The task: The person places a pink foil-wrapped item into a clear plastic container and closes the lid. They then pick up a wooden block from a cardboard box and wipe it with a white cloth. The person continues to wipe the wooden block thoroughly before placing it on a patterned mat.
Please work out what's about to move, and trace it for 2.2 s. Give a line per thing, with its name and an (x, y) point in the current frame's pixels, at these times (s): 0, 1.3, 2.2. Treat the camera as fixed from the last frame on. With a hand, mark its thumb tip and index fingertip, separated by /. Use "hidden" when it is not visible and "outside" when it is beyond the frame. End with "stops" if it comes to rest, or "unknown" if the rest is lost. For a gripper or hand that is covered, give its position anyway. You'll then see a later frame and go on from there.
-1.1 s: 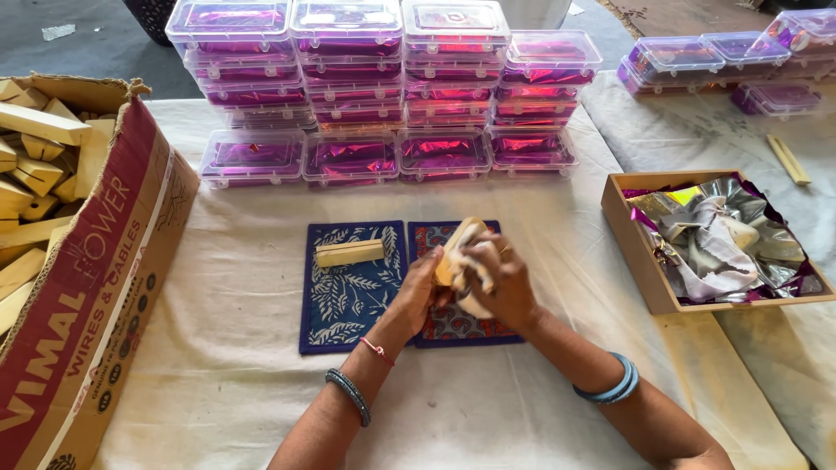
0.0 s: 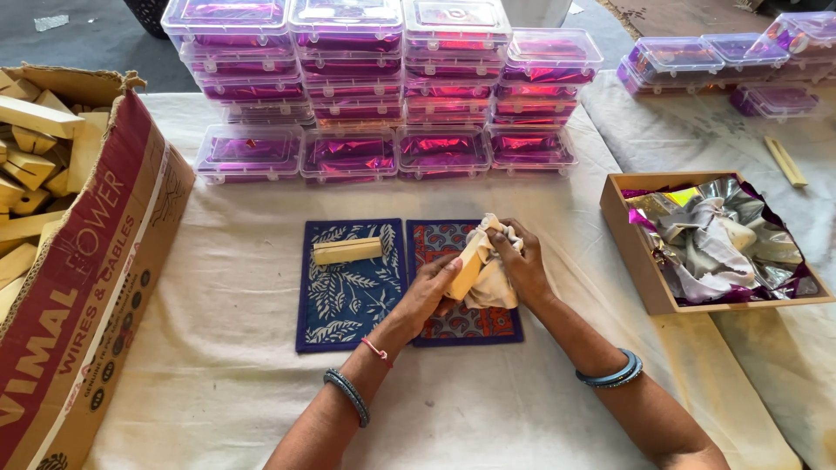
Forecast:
pale wooden block: (466, 269) (441, 261) (447, 263)
white wiping cloth: (494, 272) (462, 287) (464, 281)
left hand: (458, 259)/(472, 262) (429, 245)/(450, 253) (435, 246)/(454, 251)
right hand: (493, 232)/(487, 231) (452, 267)/(458, 268) (454, 277)/(452, 257)

